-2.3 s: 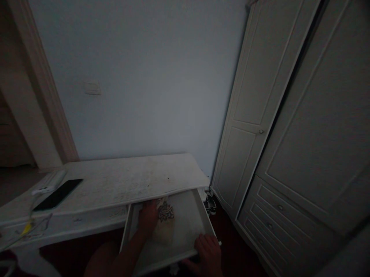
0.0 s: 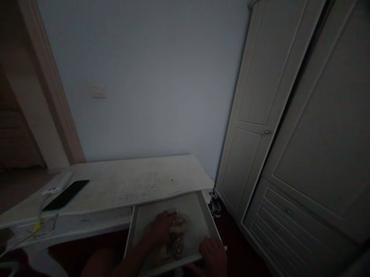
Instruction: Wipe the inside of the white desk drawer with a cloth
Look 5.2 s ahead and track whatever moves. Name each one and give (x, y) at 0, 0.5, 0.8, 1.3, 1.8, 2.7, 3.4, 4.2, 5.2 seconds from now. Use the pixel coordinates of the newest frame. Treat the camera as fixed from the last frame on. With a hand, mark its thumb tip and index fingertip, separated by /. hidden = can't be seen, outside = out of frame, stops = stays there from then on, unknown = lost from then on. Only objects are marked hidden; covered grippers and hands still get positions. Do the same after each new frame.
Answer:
beige cloth with dark pattern: (175, 235) (174, 237) (176, 237) (174, 238) (174, 236) (174, 239) (174, 241) hidden (153, 218)
left hand: (168, 241)/(176, 215) (175, 239)/(179, 222) stops

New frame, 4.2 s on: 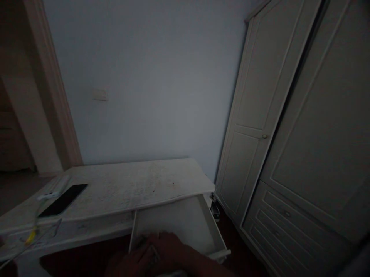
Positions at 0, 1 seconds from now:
left hand: (140, 265)/(154, 247) (148, 258)/(156, 248)

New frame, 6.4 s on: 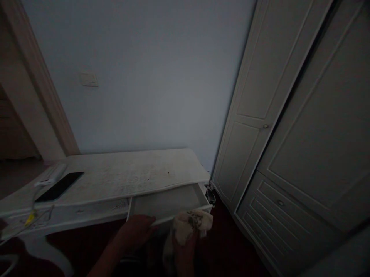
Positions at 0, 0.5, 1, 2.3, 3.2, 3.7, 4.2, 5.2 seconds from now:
beige cloth with dark pattern: hidden (152, 238) (153, 244) (165, 193) (154, 142) (139, 146) (156, 179) (172, 162)
white desk drawer: (169, 206) (168, 204) (167, 206) hidden (162, 172) (162, 172) hidden hidden
left hand: (154, 224)/(152, 228) (158, 206)/(157, 215) (157, 220)/(155, 226) (157, 180)/(162, 181) unknown

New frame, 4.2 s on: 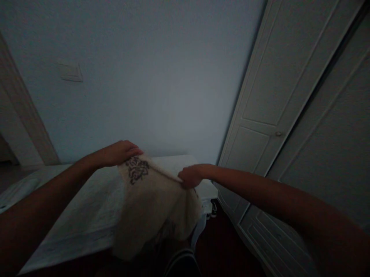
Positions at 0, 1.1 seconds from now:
beige cloth with dark pattern: (155, 206) (177, 184)
left hand: (144, 150)/(134, 157) (183, 196)/(177, 172)
right hand: (179, 184)/(174, 178) (175, 197)/(172, 196)

